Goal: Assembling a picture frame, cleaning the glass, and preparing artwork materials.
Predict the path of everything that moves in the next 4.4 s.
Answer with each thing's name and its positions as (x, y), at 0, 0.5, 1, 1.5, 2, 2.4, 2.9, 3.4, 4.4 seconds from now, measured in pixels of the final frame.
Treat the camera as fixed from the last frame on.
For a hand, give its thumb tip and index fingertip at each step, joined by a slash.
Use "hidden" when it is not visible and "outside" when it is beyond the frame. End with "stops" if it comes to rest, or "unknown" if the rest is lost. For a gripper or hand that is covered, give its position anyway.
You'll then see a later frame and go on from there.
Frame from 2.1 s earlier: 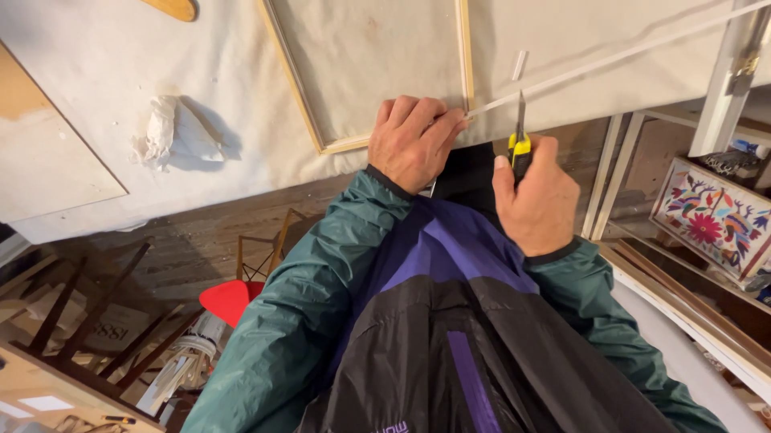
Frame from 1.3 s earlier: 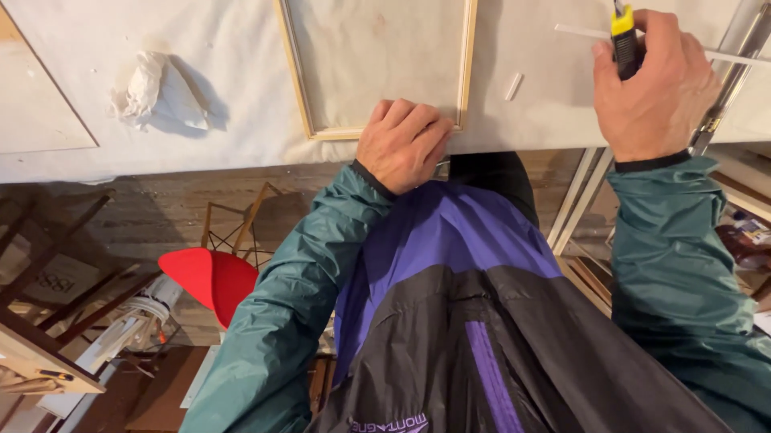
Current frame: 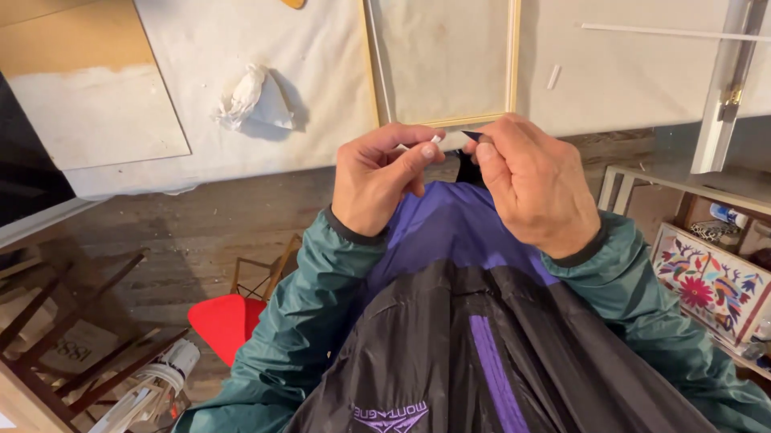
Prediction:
yellow and black utility knife: (484, 140) (437, 174) (426, 185) (487, 238) (616, 257) (695, 266) (663, 40) outside outside
shorter white strip: (422, 143) (421, 165) (416, 177) (421, 180) (243, 129) (243, 109) (377, 122) (455, 106) (433, 121)
left hand: (429, 146)/(437, 136) (419, 172)/(426, 165) (413, 182)/(418, 174) (422, 196)/(423, 169) (190, 106)/(177, 94) (159, 99)/(155, 93) (317, 106)/(315, 107) (409, 100)/(407, 102) (372, 129)/(385, 114)
right hand: (480, 141)/(479, 135) (438, 174)/(461, 184) (423, 192)/(448, 200) (444, 188)/(448, 192) (608, 206)/(610, 224) (670, 253)/(685, 262) (642, 56)/(673, 38) (516, 119)/(514, 105) (484, 116)/(484, 110)

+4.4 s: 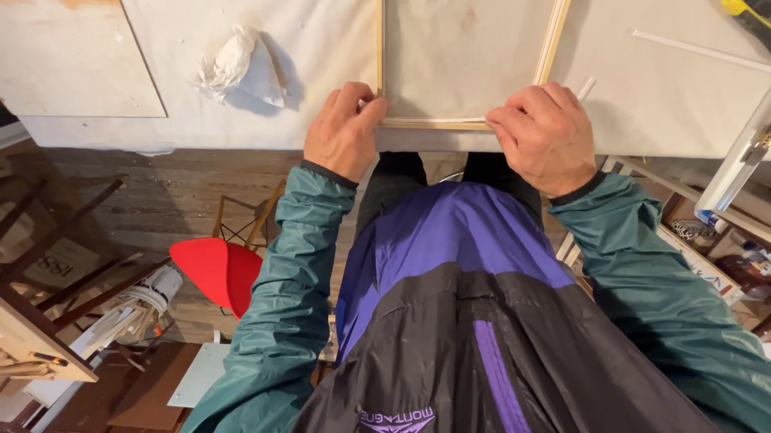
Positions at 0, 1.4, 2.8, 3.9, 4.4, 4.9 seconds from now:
flat brush with wooden handle: hidden hidden outside hidden hidden (563, 176)
left hand: (367, 118)/(384, 104) (500, 129)/(510, 115) (243, 93)/(202, 57) (283, 39)/(262, 20) stops
right hand: (493, 124)/(494, 119) (536, 131)/(540, 107) outside (478, 12)/outside (471, 55)/(459, 51) (581, 156)/(563, 166)

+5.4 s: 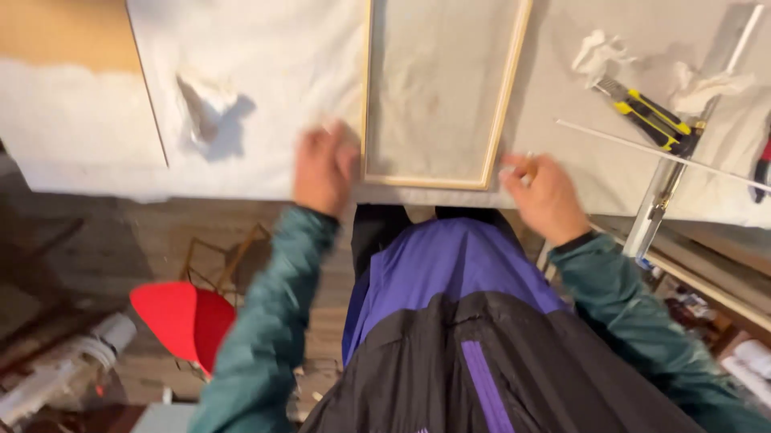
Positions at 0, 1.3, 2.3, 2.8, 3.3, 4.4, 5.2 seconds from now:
wooden picture frame with glass: (440, 78) (335, 146) (65, 246) hidden hidden (397, 126) (385, 146)
flat brush with wooden handle: (528, 176) (568, 334) (390, 288) hidden hidden (575, 205) (348, 138)
left hand: (346, 147)/(337, 122) outside/(101, 329) outside unknown
right hand: (506, 174)/(515, 165) (516, 321)/(515, 260) (332, 294)/(307, 241) unknown

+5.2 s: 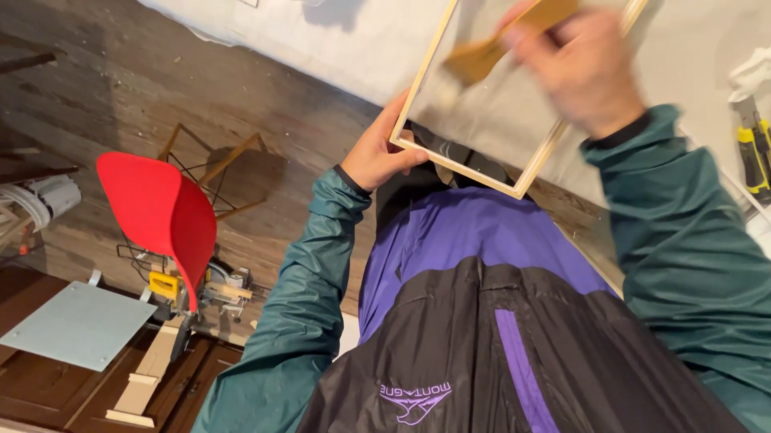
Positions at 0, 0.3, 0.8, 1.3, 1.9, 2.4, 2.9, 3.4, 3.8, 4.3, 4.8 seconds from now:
flat brush with wooden handle: (500, 46) (463, 100) (575, 54) (538, 149) (544, 163) (519, 96) (534, 70) (603, 59) (585, 67) (537, 106) (598, 21)
left hand: (424, 156)/(418, 86) (424, 154)/(417, 88) (419, 142)/(419, 96) (403, 119)/(419, 96) (398, 116)/(415, 94) (399, 114)/(417, 94) (402, 117)/(419, 95) (406, 123)/(411, 89) (404, 122)/(409, 90) (407, 126)/(411, 93) (409, 137)/(411, 102)
right hand: (516, 30)/(511, 40) (488, 88)/(482, 82) (571, 60)/(565, 56) (557, 141)/(548, 128) (565, 159)/(550, 143) (527, 107)/(522, 93) (537, 74)/(530, 68) (618, 53)/(618, 51) (586, 97)/(579, 86) (575, 131)/(558, 93) (562, 48)/(559, 30)

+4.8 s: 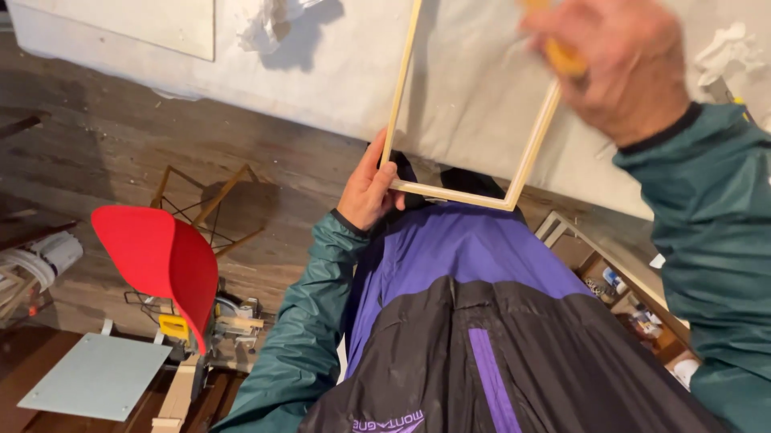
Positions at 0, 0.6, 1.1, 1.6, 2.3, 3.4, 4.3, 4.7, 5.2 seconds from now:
wooden picture frame with glass: (479, 84) (488, 80) (487, 90) (486, 95) (412, 117) (177, 52) outside outside outside
flat brush with wooden handle: (554, 42) (492, 92) (532, 116) (565, 133) (514, 142) (267, 102) (332, 72) (280, 80) (134, 230)
left hand: (392, 163)/(390, 127) (397, 163)/(393, 125) (397, 165)/(394, 126) (395, 165)/(392, 127) (346, 230)/(334, 187) (148, 162)/(123, 118) (7, 133)/outside (43, 139)/outside (107, 160)/(44, 69)
right hand: (523, 70)/(517, 54) (503, 97)/(485, 79) (533, 141)/(525, 120) (573, 161)/(561, 143) (528, 164)/(526, 146) (298, 168)/(309, 118) (392, 219)/(415, 148) (229, 42)/outside (225, 254)/(89, 260)

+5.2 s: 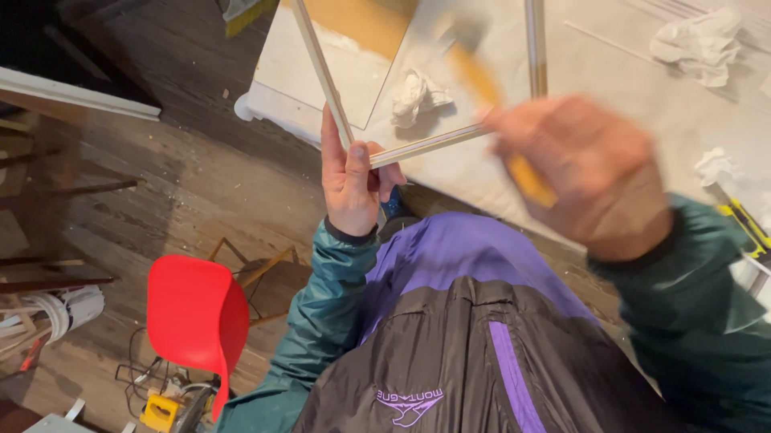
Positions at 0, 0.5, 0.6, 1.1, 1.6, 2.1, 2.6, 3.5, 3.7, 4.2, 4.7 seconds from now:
wooden picture frame with glass: (428, 58) (426, 53) (424, 57) (425, 72) (422, 85) (433, 85) (456, 88) (453, 81) (453, 78) (477, 82) (481, 86)
flat brush with wooden handle: (494, 102) (485, 126) (484, 92) (534, 26) (509, 62) (532, 79) (515, 39) (654, 55) (620, 144) (630, 89) (643, 34)
left hand: (354, 144)/(329, 99) (351, 148)/(325, 101) (351, 150)/(325, 104) (347, 156)/(329, 112) (350, 159)/(331, 117) (355, 160)/(339, 117) (354, 156)/(349, 109) (366, 157)/(358, 114) (366, 155)/(355, 111) (383, 156)/(373, 112) (384, 159)/(378, 114)
right hand: (504, 135)/(491, 101) (497, 155)/(468, 121) (498, 138)/(475, 103) (518, 86)/(509, 57) (485, 93)/(476, 82) (536, 82)/(523, 69) (533, 85)/(520, 81) (675, 84)/(671, 75) (609, 159)/(640, 135) (639, 91)/(651, 75) (620, 58)/(628, 32)

